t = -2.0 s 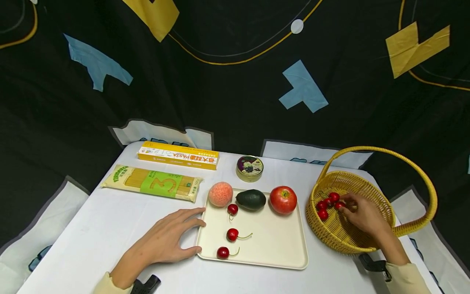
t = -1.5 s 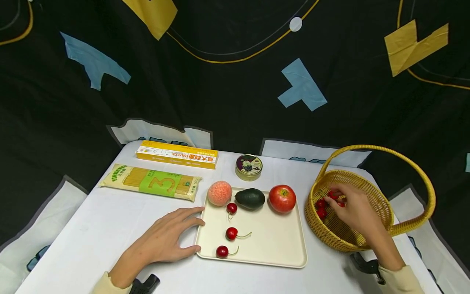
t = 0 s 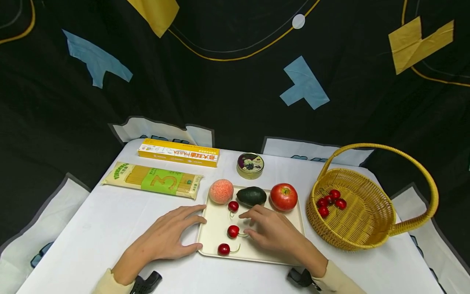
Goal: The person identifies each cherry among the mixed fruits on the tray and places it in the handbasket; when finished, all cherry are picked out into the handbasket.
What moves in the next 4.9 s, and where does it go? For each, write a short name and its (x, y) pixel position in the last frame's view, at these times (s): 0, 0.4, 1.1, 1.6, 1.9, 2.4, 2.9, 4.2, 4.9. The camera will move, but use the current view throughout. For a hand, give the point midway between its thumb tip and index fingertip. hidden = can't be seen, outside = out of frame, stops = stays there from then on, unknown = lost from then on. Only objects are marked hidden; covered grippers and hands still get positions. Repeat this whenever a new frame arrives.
red cherry: (233, 231) (233, 231) (240, 229) (269, 213) (296, 204) (321, 201) (336, 202) (336, 209) (336, 209)
right hand: (238, 224) (228, 232) (235, 230) (263, 215) (288, 206) (314, 203) (328, 201) (328, 208) (304, 200)

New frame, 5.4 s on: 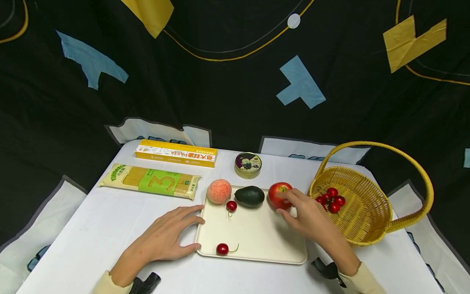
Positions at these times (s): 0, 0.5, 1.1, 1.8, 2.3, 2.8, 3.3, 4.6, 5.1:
red cherry: (231, 206) (231, 206) (231, 206) (232, 214) (235, 214) (255, 207) (286, 201) (330, 206) (330, 210)
right hand: (272, 204) (245, 212) (228, 214) (225, 215) (228, 217) (247, 209) (277, 204) (322, 206) (322, 211)

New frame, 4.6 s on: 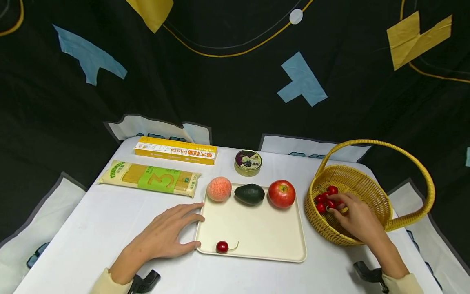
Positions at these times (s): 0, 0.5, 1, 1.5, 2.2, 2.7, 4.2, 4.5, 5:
red cherry: (222, 247) (222, 247) (222, 247) (222, 247) (222, 247) (222, 247) (230, 238) (245, 230) (272, 215)
right hand: (322, 205) (322, 209) (322, 211) (320, 203) (282, 202) (250, 206) (223, 239) (237, 232) (265, 217)

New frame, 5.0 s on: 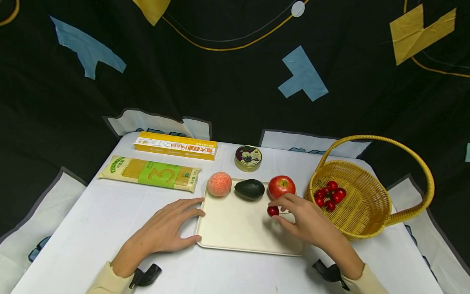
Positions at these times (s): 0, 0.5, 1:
red cherry: (272, 211) (312, 199) (328, 204)
right hand: (265, 212) (304, 201) (319, 205)

